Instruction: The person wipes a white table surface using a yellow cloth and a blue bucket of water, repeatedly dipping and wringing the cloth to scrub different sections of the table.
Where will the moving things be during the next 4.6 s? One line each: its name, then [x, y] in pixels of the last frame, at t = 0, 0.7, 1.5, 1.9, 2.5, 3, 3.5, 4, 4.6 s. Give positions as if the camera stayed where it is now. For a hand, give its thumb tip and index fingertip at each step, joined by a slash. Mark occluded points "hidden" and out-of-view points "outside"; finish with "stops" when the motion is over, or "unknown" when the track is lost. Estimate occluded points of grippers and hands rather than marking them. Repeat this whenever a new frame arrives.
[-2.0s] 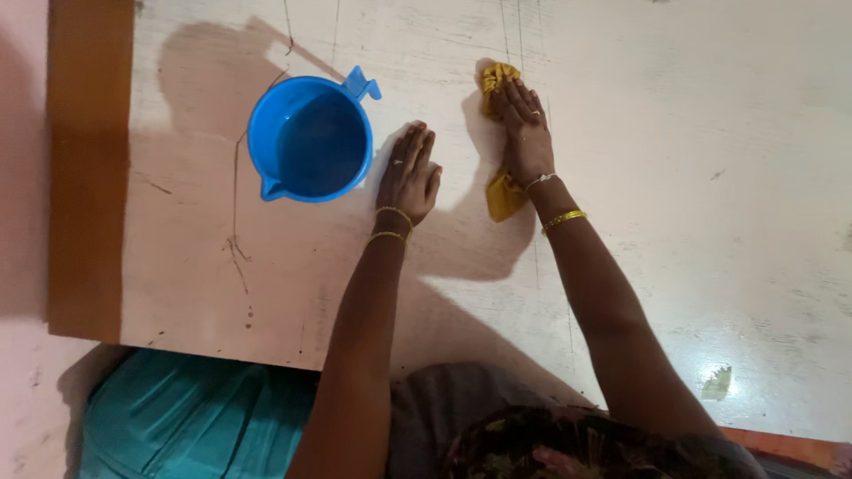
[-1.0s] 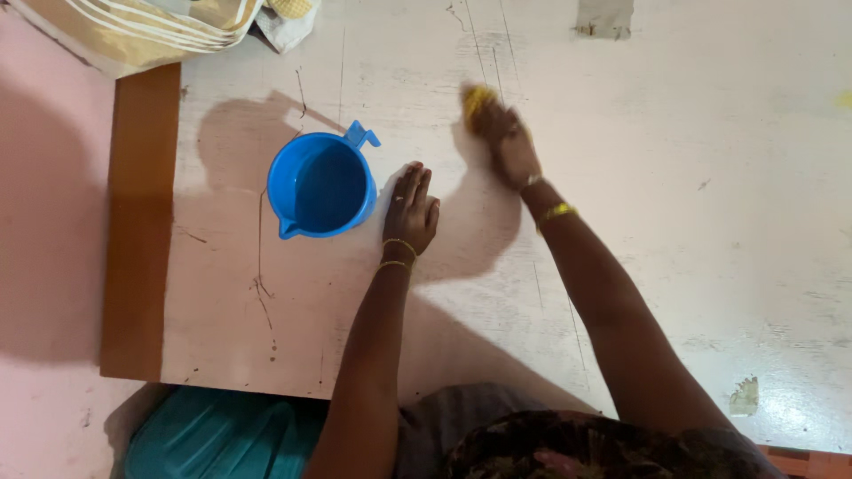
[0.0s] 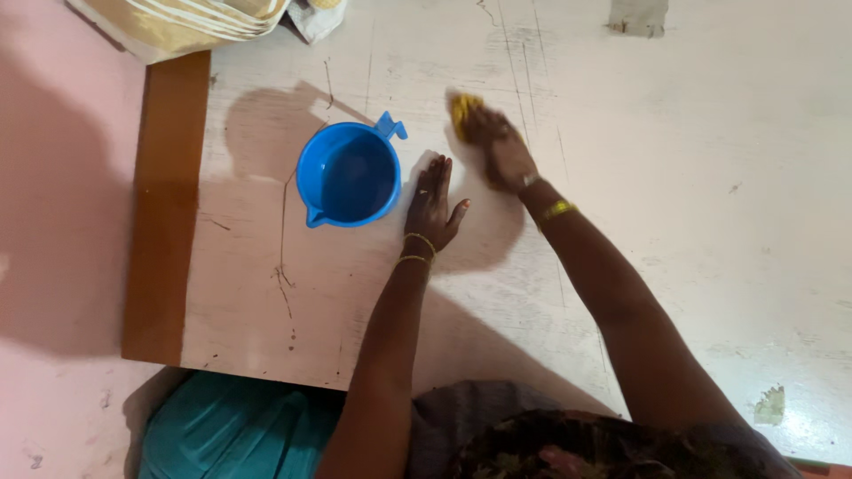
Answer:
yellow cloth: [471, 122] [481, 190] [479, 250] [530, 123] [514, 168] [519, 108] [507, 194] [526, 91] [543, 230]
left hand: [467, 200]/[446, 160] [468, 197]/[447, 159] [471, 198]/[452, 159] [471, 198]/[454, 159] [514, 188]/[522, 152] [520, 143]/[523, 103] [515, 231]/[515, 193] [529, 132]/[532, 93] [491, 250]/[522, 218]
right hand: [490, 154]/[472, 112] [483, 193]/[459, 167] [484, 256]/[464, 229] [540, 127]/[521, 94] [510, 214]/[522, 172] [521, 151]/[530, 109] [510, 243]/[522, 201] [531, 139]/[546, 92] [547, 265]/[518, 241]

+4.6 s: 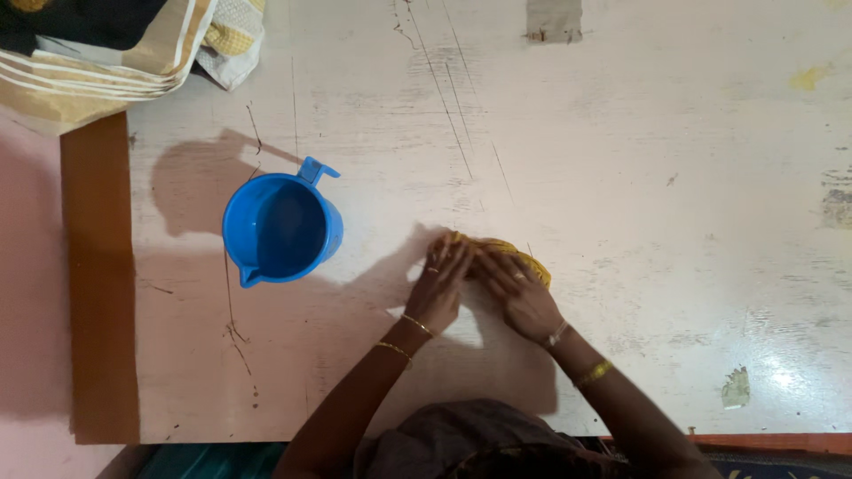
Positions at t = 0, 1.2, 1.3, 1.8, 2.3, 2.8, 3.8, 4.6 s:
yellow cloth: [495, 253] [558, 162] [537, 140] [379, 224] [520, 220] [384, 216] [436, 238] [432, 216]
small blue plastic bucket with handle: [281, 228] [281, 228] [281, 228] [281, 228] [284, 222] [385, 237] [431, 229] [435, 235]
left hand: [447, 279]/[472, 243] [447, 249]/[422, 212] [447, 250]/[422, 212] [400, 262]/[393, 235] [341, 240]/[327, 211] [420, 280]/[427, 259] [438, 250]/[421, 223] [427, 231]/[443, 183]
right hand: [505, 287]/[472, 267] [535, 171]/[577, 142] [523, 151]/[546, 110] [396, 273]/[378, 246] [538, 237]/[521, 218] [412, 214]/[401, 205] [432, 232]/[429, 220] [431, 258]/[420, 202]

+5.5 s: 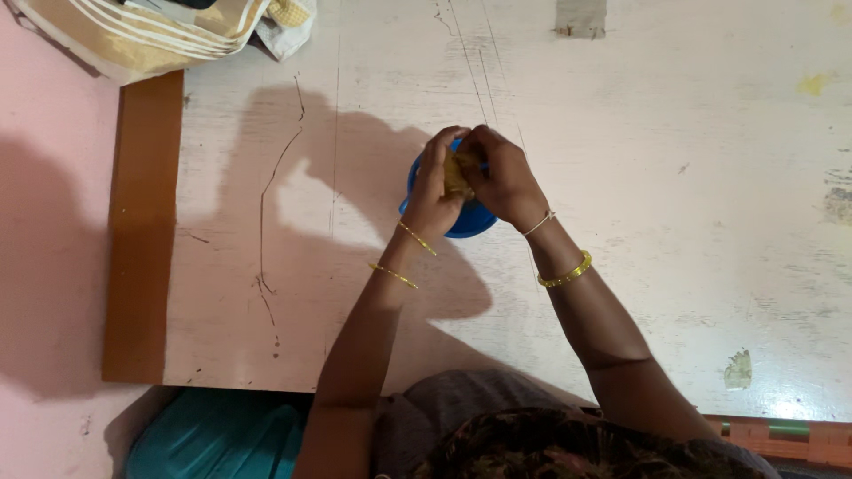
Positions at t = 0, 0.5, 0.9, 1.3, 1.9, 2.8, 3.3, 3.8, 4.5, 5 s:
yellow cloth: [459, 173] [462, 166] [463, 179] [465, 180] [450, 203] [480, 183] [465, 168] [479, 158] [502, 159] [492, 154]
left hand: [464, 185]/[466, 130] [455, 163]/[462, 154] [463, 163]/[451, 163] [461, 146]/[466, 145] [444, 153]/[453, 161] [470, 156]/[512, 155] [482, 144]/[488, 147] [480, 135]/[486, 123] [472, 168]/[444, 127] [462, 162]/[440, 126]
right hand: [465, 163]/[466, 148] [482, 145]/[476, 138] [477, 158]/[458, 154] [450, 203]/[444, 190] [446, 215]/[460, 195] [489, 174]/[479, 195] [461, 178]/[463, 202] [501, 160]/[470, 150] [485, 129]/[481, 165] [469, 128]/[468, 167]

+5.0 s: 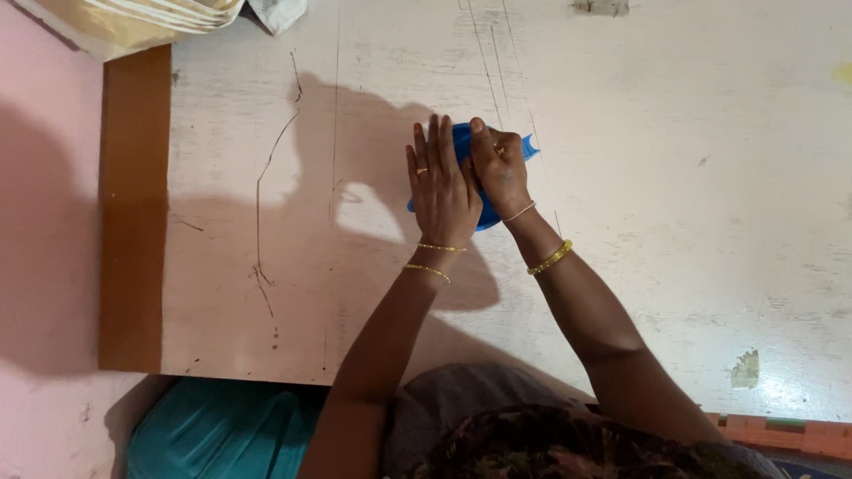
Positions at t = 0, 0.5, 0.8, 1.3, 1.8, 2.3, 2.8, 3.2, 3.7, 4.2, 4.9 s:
yellow cloth: [501, 149] [501, 147] [499, 146] [502, 136] [561, 149] [538, 180] [500, 208] [504, 170] [507, 204] [531, 134] [568, 173]
small blue plastic bucket with handle: [469, 177] [469, 177] [469, 177] [469, 177] [406, 161] [295, 197] [290, 206] stops
left hand: [468, 157]/[444, 118] [466, 152]/[441, 114] [466, 150]/[439, 112] [446, 163]/[437, 105] [361, 149]/[361, 130] [250, 179]/[248, 166] [492, 199]/[487, 179] [479, 147]/[484, 155] [482, 130]/[484, 146] [400, 99]/[413, 103] [522, 135]/[528, 153]
right hand: [476, 121]/[474, 162] [473, 114]/[472, 154] [473, 114]/[472, 152] [480, 109]/[472, 138] [578, 143]/[564, 130] [559, 168]/[556, 180] [541, 173]/[540, 168] [562, 164]/[571, 130] [551, 205]/[554, 201] [676, 124]/[660, 115] [629, 184]/[608, 156]

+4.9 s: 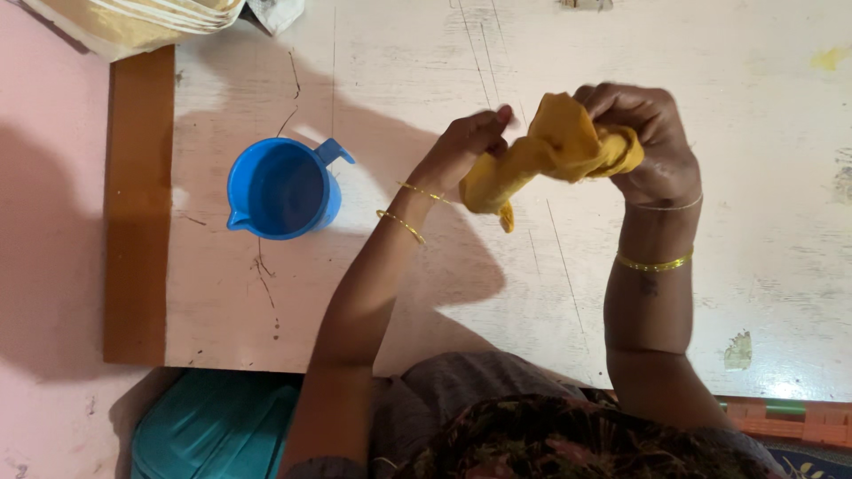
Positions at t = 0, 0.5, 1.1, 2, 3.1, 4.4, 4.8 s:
yellow cloth: [549, 149] [596, 90] [537, 133] [544, 97] [476, 172] [439, 141] [566, 86]
left hand: [506, 115]/[514, 134] [468, 101]/[464, 109] [495, 134]/[521, 134] [455, 74]/[429, 95] [411, 193]/[402, 170] [413, 183]/[397, 157] [419, 182]/[402, 154]
right hand: [600, 153]/[580, 127] [674, 69]/[713, 37] [604, 100]/[602, 64] [677, 5]/[671, 3] [440, 203]/[434, 160] [407, 154]/[401, 116] [539, 71]/[565, 45]

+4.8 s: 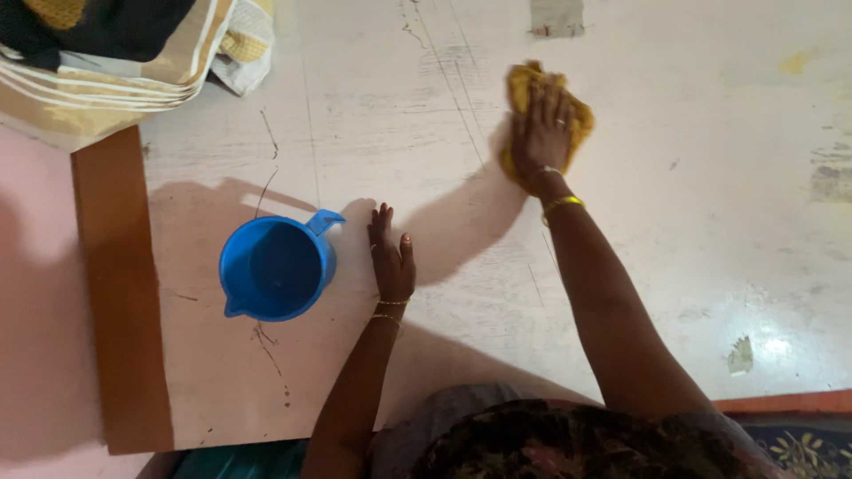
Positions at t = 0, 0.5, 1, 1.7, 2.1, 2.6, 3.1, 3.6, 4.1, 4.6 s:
yellow cloth: [546, 122] [525, 253] [472, 182] [626, 180] [515, 220] [561, 146] [554, 202] [407, 112] [496, 74] [534, 98]
left hand: [407, 234]/[387, 207] [441, 239]/[420, 211] [446, 233]/[420, 204] [463, 221]/[440, 193] [484, 182]/[470, 150] [486, 191]/[468, 151] [486, 186]/[469, 146] [483, 191]/[461, 151] [485, 184]/[469, 144] [487, 185]/[468, 146]
right hand: [516, 111]/[540, 81] [490, 261]/[508, 230] [439, 189]/[446, 152] [590, 165]/[622, 140] [482, 236]/[478, 198] [522, 149]/[535, 116] [524, 205]/[535, 166] [378, 142]/[360, 105] [474, 88]/[483, 44] [497, 108]/[508, 63]

